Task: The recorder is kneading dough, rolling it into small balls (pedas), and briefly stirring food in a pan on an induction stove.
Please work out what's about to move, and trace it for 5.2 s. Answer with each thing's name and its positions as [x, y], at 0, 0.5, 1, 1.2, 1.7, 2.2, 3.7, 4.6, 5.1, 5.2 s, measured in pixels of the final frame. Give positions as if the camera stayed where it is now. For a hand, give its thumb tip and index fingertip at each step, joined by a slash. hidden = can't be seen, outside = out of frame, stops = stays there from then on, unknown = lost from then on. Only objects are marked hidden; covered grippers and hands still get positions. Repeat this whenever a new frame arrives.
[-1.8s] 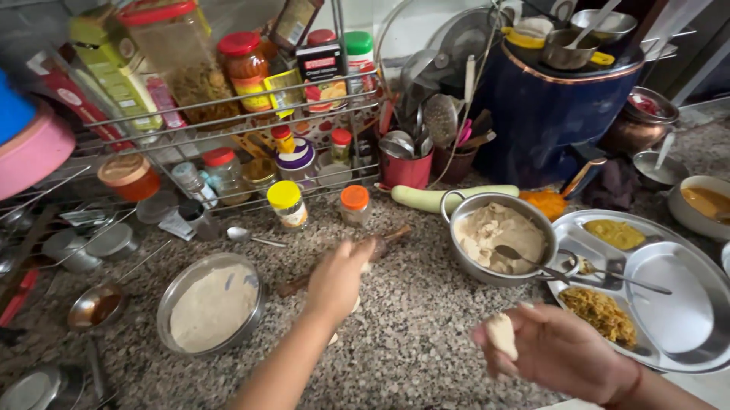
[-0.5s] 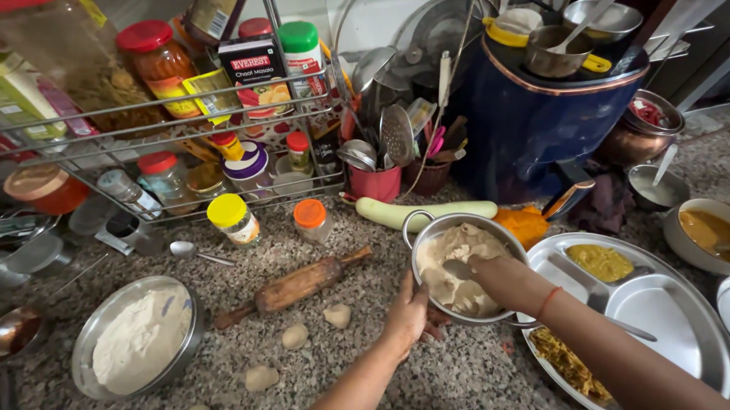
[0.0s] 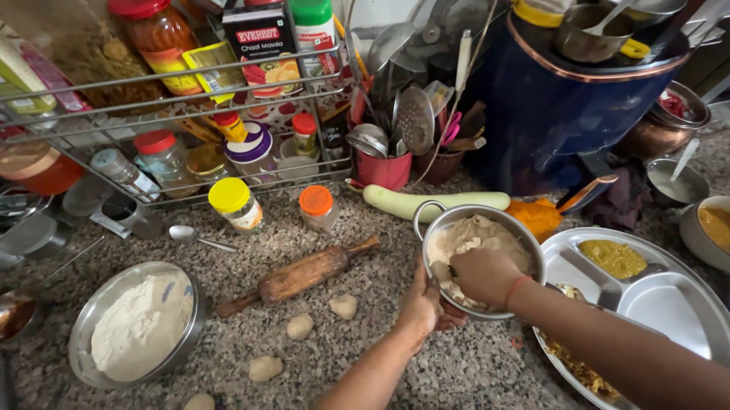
steel dough spoon: [454, 271] [464, 258] [478, 242] [472, 247] [461, 243] [464, 237] [491, 319] hidden hidden hidden
small dough ball: hidden [439, 316] [428, 320] [423, 322] [410, 327] [406, 323] [426, 380] hidden hidden hidden
left hand: [436, 280]/[420, 254] [435, 283]/[423, 254] [419, 282]/[423, 266] [404, 281]/[414, 282] [410, 295]/[426, 293] [404, 291]/[423, 289] [421, 344]/[402, 300] unknown
right hand: [464, 273]/[462, 270] [462, 285]/[468, 297] [491, 250]/[485, 261] [470, 259]/[467, 260] [457, 264]/[462, 254] [455, 273]/[461, 253] [493, 309]/[493, 300] unknown

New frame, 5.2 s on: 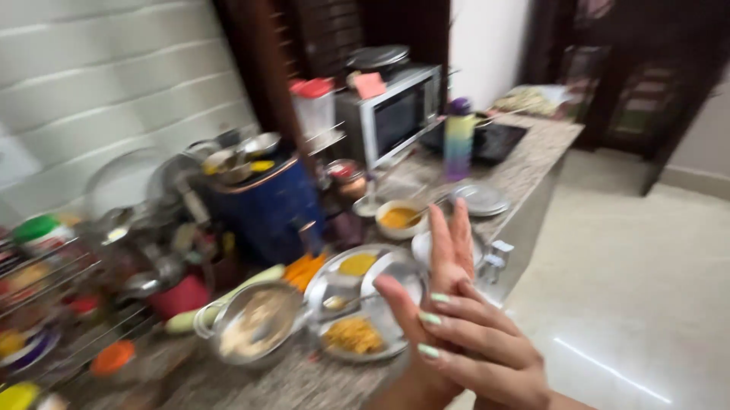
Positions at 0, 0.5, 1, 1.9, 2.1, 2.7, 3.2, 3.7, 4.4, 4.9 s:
small dough ball: hidden hidden [528, 131] [510, 198] [513, 197] [552, 190] [556, 177] [568, 183] [572, 167] [571, 169]
steel saucepan with black handle: hidden [377, 104] [377, 104] [377, 104] [519, 126] [565, 113] [572, 96] [572, 99] [592, 88] [587, 88]
long steel stirring spoon: hidden [400, 94] [400, 94] [400, 94] [553, 127] [568, 113] [612, 66] [593, 83] [573, 84] [579, 104]
left hand: [362, 276]/[446, 205] [438, 164]/[492, 136] [501, 121]/[497, 108] [500, 178]/[501, 185] [509, 179]/[497, 182] [541, 177]/[547, 185] [545, 165]/[551, 172] [553, 172]/[561, 179] [558, 158]/[564, 164] [557, 158]/[564, 165]
right hand: [462, 397]/[443, 336] [513, 196]/[499, 174] [533, 132]/[515, 101] [564, 142]/[548, 127] [568, 145]/[555, 141] [572, 114]/[563, 112] [619, 105]/[599, 111] [590, 111]/[578, 115] [544, 96]/[548, 105] [560, 115]/[561, 121]

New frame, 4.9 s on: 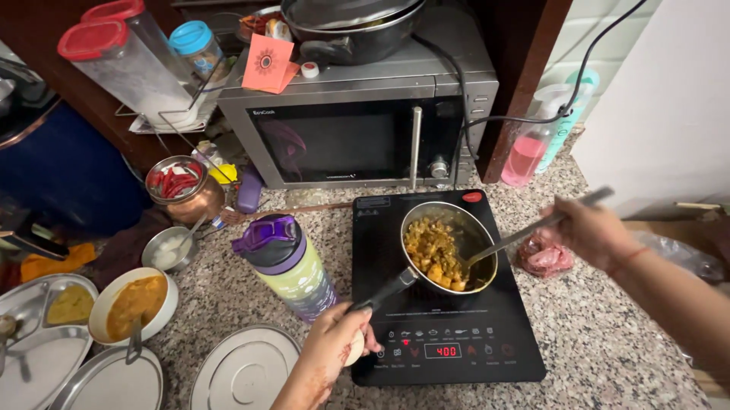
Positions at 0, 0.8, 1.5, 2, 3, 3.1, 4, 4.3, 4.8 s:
small dough ball: [355, 347] [340, 352] [346, 358] outside hidden hidden outside outside outside
steel saucepan with black handle: [448, 248] [448, 248] [456, 268] [496, 289] hidden hidden hidden hidden hidden
long steel stirring spoon: [527, 231] [508, 281] [529, 319] [599, 367] hidden hidden hidden hidden hidden
left hand: [363, 308]/[367, 325] [352, 316]/[355, 334] [351, 326]/[359, 340] [298, 366]/[336, 366] outside outside outside outside outside/[15, 266]
right hand: [560, 200]/[551, 212] [548, 306]/[536, 301] [577, 348]/[534, 340] outside outside outside/[55, 375] outside outside outside

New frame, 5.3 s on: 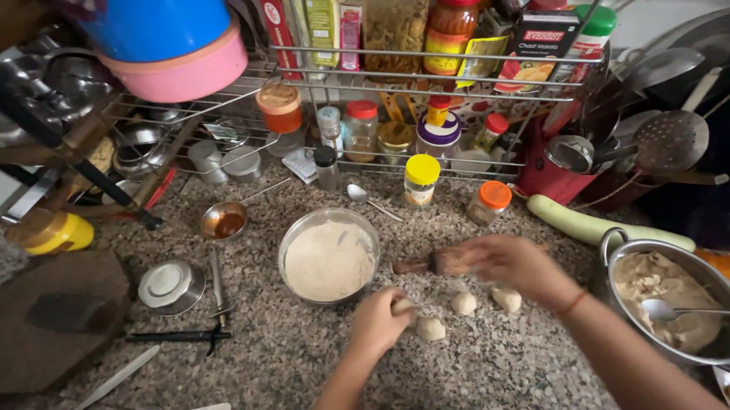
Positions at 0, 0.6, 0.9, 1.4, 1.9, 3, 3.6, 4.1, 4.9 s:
steel two-handled dough pot: [671, 301] [671, 301] [671, 301] [430, 289] [431, 286] [437, 300] [437, 300] [445, 291] [438, 285]
steel dough spoon: [682, 311] [533, 295] [463, 295] [424, 309] hidden [414, 296] [470, 298] [429, 321] [424, 314]
small dough ball: [401, 305] outside stops
small dough ball: hidden hidden hidden hidden hidden [391, 322] [405, 341] [417, 356] [405, 356]
left hand: [413, 310]/[402, 298] [409, 337]/[396, 320] [422, 353]/[401, 324] [410, 326]/[388, 302] [411, 324]/[393, 304] [376, 318]/[381, 315] [377, 318]/[377, 306] [415, 316]/[428, 338] [385, 306]/[424, 325]
right hand: [474, 270]/[462, 246] [553, 291]/[549, 285] [482, 298]/[487, 292] [443, 317]/[437, 306] [433, 323]/[428, 324] [432, 299]/[427, 297] [480, 303]/[479, 298] [436, 318]/[442, 318] [433, 319]/[439, 325]

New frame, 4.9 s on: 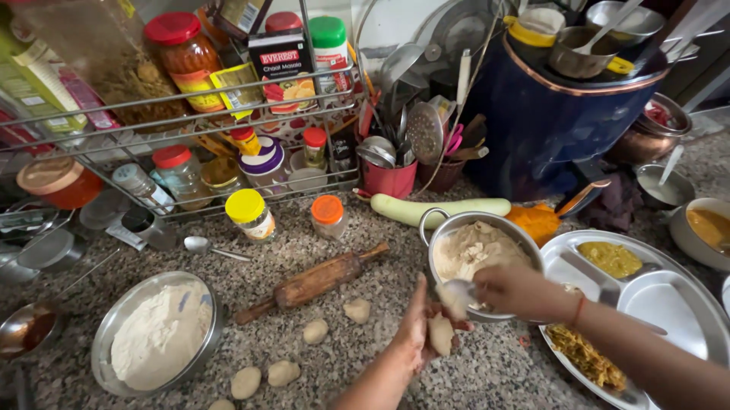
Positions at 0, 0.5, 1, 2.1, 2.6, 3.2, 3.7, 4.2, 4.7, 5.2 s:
steel two-handled dough pot: [485, 264] [488, 281] stops
steel dough spoon: [465, 293] [498, 278] [496, 329] [496, 329] [496, 329] [496, 329] [496, 329] [496, 329] [499, 303] [501, 287]
small dough ball: [440, 333] [409, 340] hidden outside outside outside outside [257, 361] [278, 328] [286, 327]
left hand: [423, 278]/[464, 303] [407, 311]/[415, 288] [311, 331]/[369, 262] unknown
right hand: [475, 298]/[481, 304] [507, 279]/[515, 281] outside/[325, 329] outside/[415, 348] outside/[219, 342] outside outside/[135, 370] outside/[136, 317] [469, 286]/[468, 266] [510, 294]/[522, 290]

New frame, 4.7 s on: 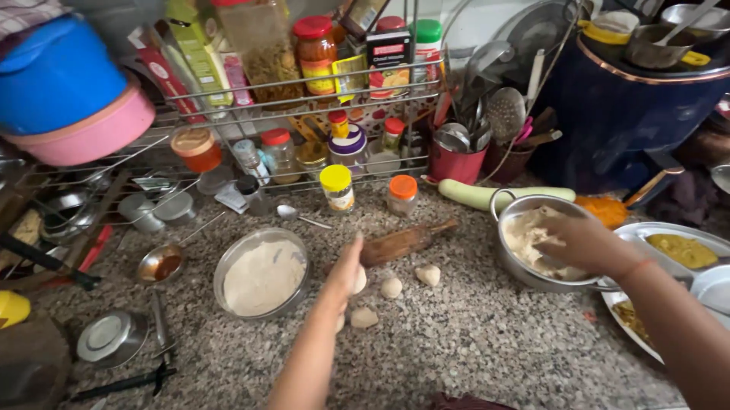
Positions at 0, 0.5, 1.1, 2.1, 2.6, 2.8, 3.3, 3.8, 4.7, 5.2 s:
steel dough spoon: [567, 262] [563, 261] [547, 227] [531, 252] [538, 242] [542, 237] [550, 224] [549, 206] [577, 238] [604, 269]
lump of dough: hidden hidden hidden hidden hidden hidden [543, 230] [530, 216] [471, 297] hidden
left hand: [358, 242]/[365, 254] [454, 259]/[435, 244] [516, 263]/[491, 236] [520, 260]/[499, 232] [527, 261]/[501, 233] [524, 256]/[505, 225] [511, 255]/[494, 228] [495, 191]/[516, 192] [441, 242]/[463, 271] [466, 249]/[487, 195]
right hand: [538, 246]/[536, 232] [573, 264]/[585, 261] [565, 228]/[551, 228] [531, 254]/[532, 255] [538, 258]/[533, 262] [537, 255]/[533, 261] [563, 228]/[555, 230] [582, 219]/[560, 197] [572, 260]/[579, 264] [476, 296]/[460, 252]

